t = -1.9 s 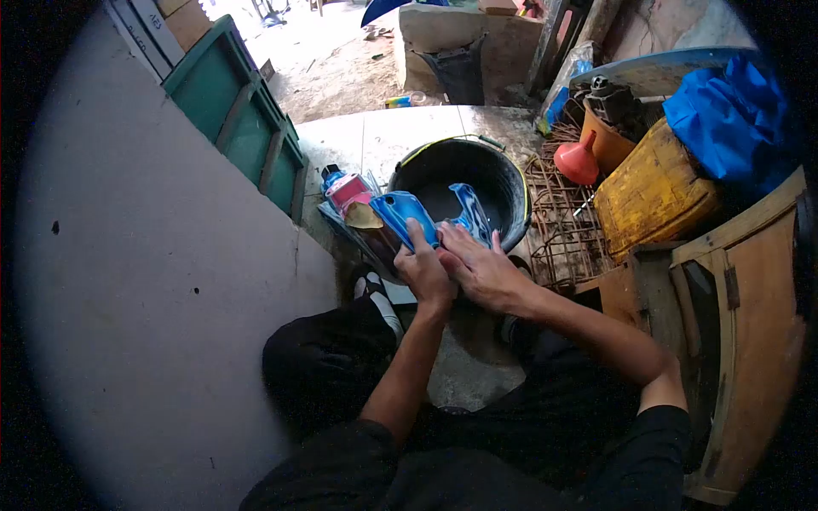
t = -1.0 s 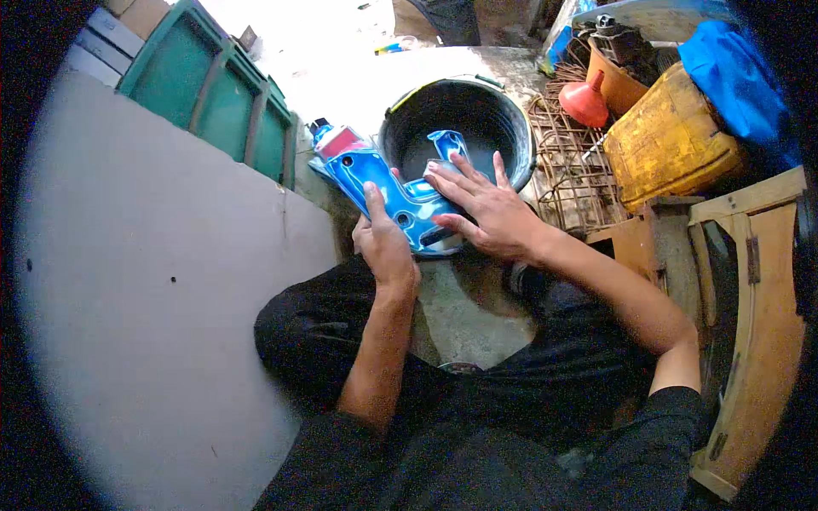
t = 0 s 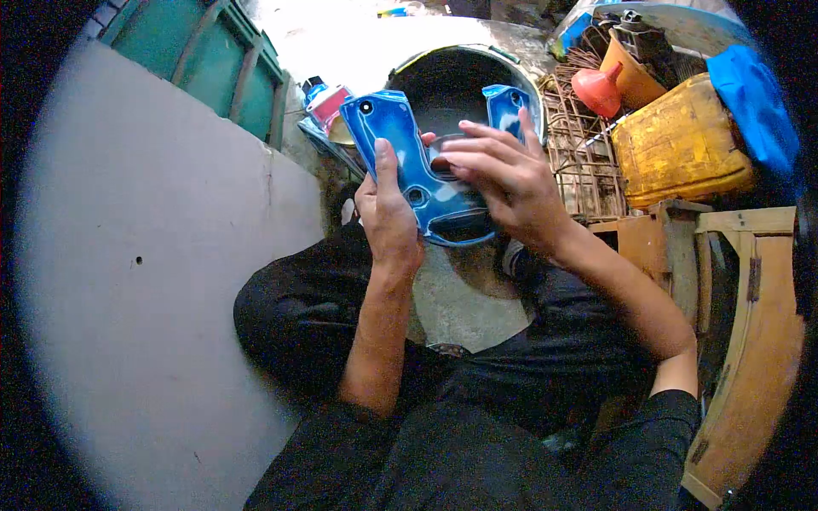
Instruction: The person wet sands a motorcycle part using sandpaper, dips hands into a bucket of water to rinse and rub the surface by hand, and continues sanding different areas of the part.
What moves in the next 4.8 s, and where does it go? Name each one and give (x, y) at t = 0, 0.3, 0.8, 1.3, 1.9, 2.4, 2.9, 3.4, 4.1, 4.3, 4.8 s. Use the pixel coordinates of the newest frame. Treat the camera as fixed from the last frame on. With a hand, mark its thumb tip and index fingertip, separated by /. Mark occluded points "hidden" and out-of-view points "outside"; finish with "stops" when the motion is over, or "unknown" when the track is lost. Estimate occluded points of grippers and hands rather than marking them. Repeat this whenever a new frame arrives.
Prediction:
blue U-shaped motorcycle cover: (440, 194) (441, 195) (451, 202) (454, 207) (454, 203) (461, 208) stops
small piece of sandpaper: (442, 153) (442, 155) (452, 166) (456, 169) (455, 177) (459, 176) (463, 174) (460, 181) (475, 160) (476, 153) (468, 177)
left hand: (375, 141)/(417, 135) (381, 145)/(414, 149) (392, 148)/(417, 149) (393, 148)/(424, 153) (392, 146)/(421, 153) (402, 149)/(429, 154) (404, 150)/(433, 154) (404, 151)/(431, 158) (412, 151)/(438, 157) (414, 150)/(439, 156) (418, 153)/(434, 157)
right hand: (468, 174)/(446, 161) (466, 177)/(442, 159) (483, 179)/(451, 178) (493, 177)/(458, 174) (490, 192)/(454, 187) (497, 189)/(461, 187) (492, 186)/(466, 179) (490, 191)/(462, 190) (510, 171)/(483, 158) (508, 174)/(482, 157) (499, 182)/(470, 176)

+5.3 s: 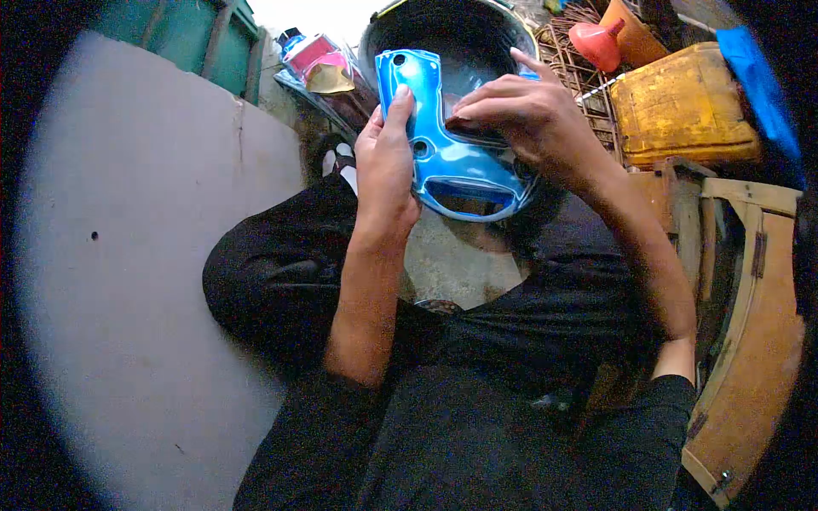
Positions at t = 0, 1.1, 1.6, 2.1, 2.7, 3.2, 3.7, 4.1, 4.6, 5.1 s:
small piece of sandpaper: (459, 119) (462, 128) (463, 114) (456, 132) (461, 111) (462, 118) (464, 101) (454, 115) (467, 125) (465, 119)
left hand: (404, 90)/(419, 96) (407, 93)/(421, 98) (407, 90)/(421, 97) (401, 89)/(416, 98) (400, 88)/(416, 97) (395, 90)/(413, 98) (390, 88)/(409, 95) (381, 86)/(401, 91) (388, 88)/(408, 95) (382, 90)/(400, 93)

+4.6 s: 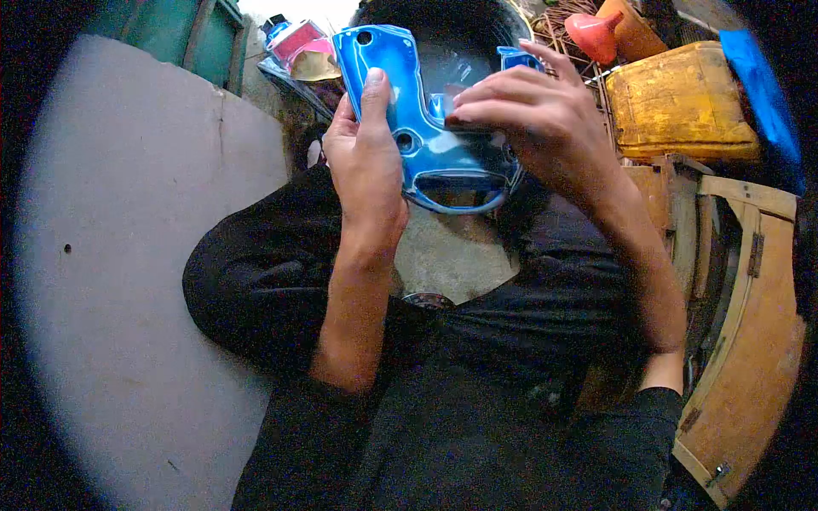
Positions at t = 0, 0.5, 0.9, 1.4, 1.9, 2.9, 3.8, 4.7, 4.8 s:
blue U-shaped motorcycle cover: (442, 138) (434, 138) (418, 127) (424, 124) (426, 125) (445, 103) stops
small piece of sandpaper: (458, 114) (455, 107) (453, 94) (458, 93) (459, 86) (486, 73) (486, 61) (478, 71) (486, 64)
left hand: (372, 73)/(394, 81) (365, 75)/(385, 79) (343, 79)/(371, 87) (353, 86)/(373, 93) (363, 94)/(370, 93) (451, 106)/(424, 72) (466, 125)/(439, 82) stops
right hand: (497, 115)/(467, 112) (488, 126)/(460, 120) (492, 113)/(458, 98) (494, 132)/(463, 105) (487, 108)/(469, 85) (504, 99)/(489, 79) (513, 94)/(488, 68) (509, 109)/(484, 75) (520, 100)/(487, 68)

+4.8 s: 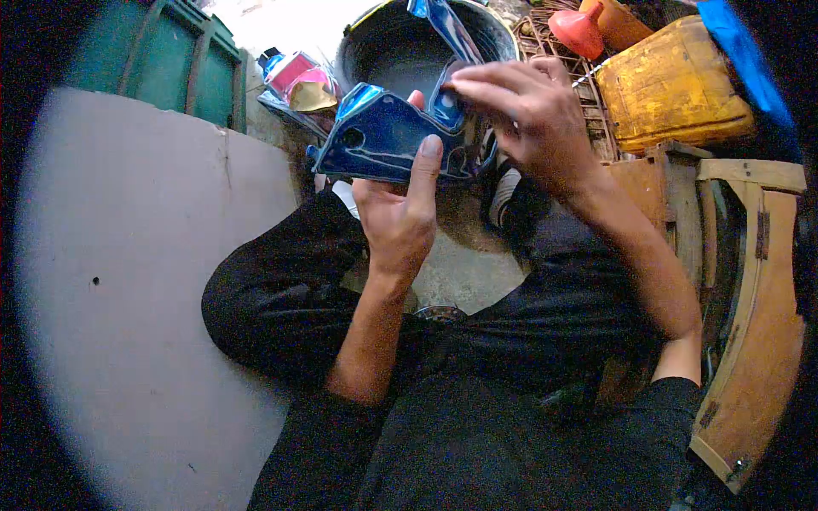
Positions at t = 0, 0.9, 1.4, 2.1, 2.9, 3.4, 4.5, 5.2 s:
small piece of sandpaper: (455, 80) (450, 81) (455, 74) (447, 73) (460, 68) (450, 78) (448, 79) (431, 112)
left hand: (437, 140)/(413, 107) (436, 140)/(417, 104) (440, 139)/(417, 106) (417, 135)/(394, 103) (435, 140)/(421, 108) (419, 132)/(406, 103) (431, 134)/(414, 101) (417, 132)/(391, 94)
right hand: (494, 110)/(455, 84) (483, 120)/(452, 95) (488, 110)/(461, 82) (482, 109)/(453, 82) (497, 101)/(464, 68) (483, 106)/(450, 83) (482, 106)/(454, 78) (476, 130)/(439, 105)

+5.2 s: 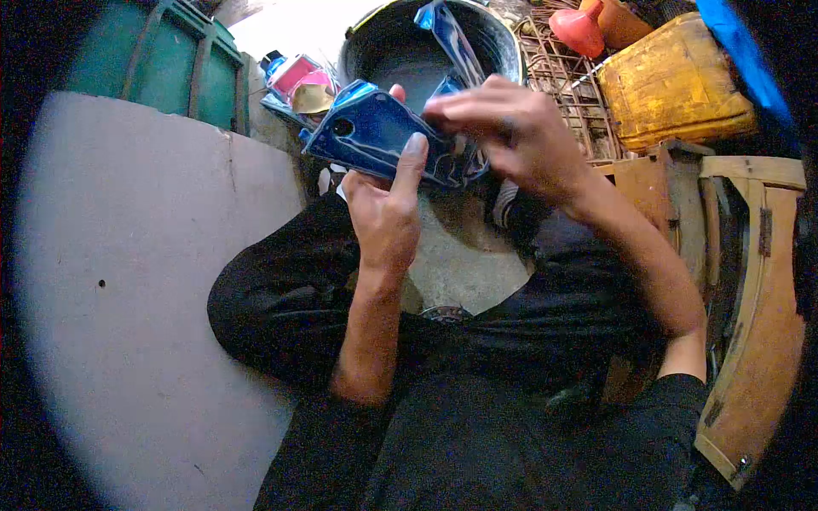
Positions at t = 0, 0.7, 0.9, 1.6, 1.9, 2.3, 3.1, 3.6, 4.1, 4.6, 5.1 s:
blue U-shaped motorcycle cover: (417, 125) (427, 131) (433, 132) (436, 138) (416, 136) (419, 136) (410, 154) (398, 148) (394, 149) (411, 150) (418, 154)
small piece of sandpaper: (435, 114) (444, 111) (462, 94) (466, 120) (442, 128) (464, 93) (455, 152) (459, 121) (425, 180) (477, 91) (495, 68)
left hand: (422, 134)/(395, 96) (428, 138)/(405, 102) (433, 134)/(407, 98) (386, 125)/(389, 116) (362, 126)/(368, 115) (356, 116)/(364, 109) (327, 133)/(345, 120) (313, 143)/(334, 128) (315, 142)/(335, 129) (323, 135)/(346, 121) (330, 130)/(353, 118)
right hand: (479, 131)/(443, 107) (471, 130)/(446, 112) (477, 107)/(461, 91) (483, 133)/(464, 118) (471, 124)/(454, 112) (497, 112)/(471, 102) (489, 155)/(468, 155) (492, 139)/(465, 130) (474, 176)/(441, 177) (503, 103)/(482, 91) (516, 81)/(499, 65)

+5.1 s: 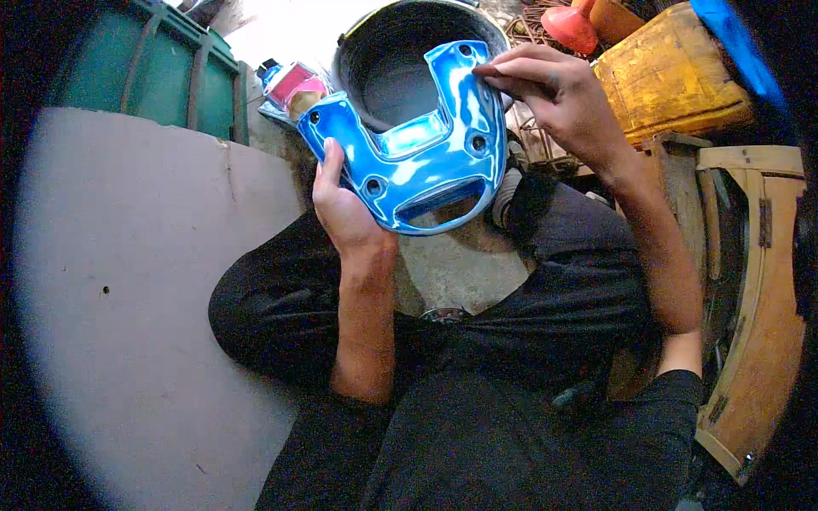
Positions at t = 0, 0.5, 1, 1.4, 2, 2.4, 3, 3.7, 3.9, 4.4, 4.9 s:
blue U-shaped motorcycle cover: (414, 160) (413, 158) (403, 67) (417, 83) (414, 110) (417, 63) (396, 41) (394, 31) (391, 48) (393, 77) (386, 63)
small piece of sandpaper: (484, 72) (478, 77) (450, 54) hidden hidden hidden (448, 22) (443, 41) (448, 44) (446, 56) (393, 62)
left hand: (327, 140)/(349, 127) (329, 140)/(347, 127) (378, 49)/(386, 57) (409, 70)/(409, 77) (405, 96)/(397, 97) (419, 59)/(405, 55) (395, 38)/(374, 36) (389, 33)/(372, 34) (386, 54)/(372, 53) (379, 68)/(366, 62) (360, 59)/(383, 56)
right hand: (506, 84)/(488, 69) (509, 96)/(481, 80) (451, 55)/(449, 52) (436, 80)/(435, 75) (431, 98)/(430, 98) (432, 69)/(433, 65) (450, 23)/(441, 15) (461, 51)/(448, 40) (461, 57)/(453, 49) (460, 73)/(443, 49) (416, 110)/(391, 71)

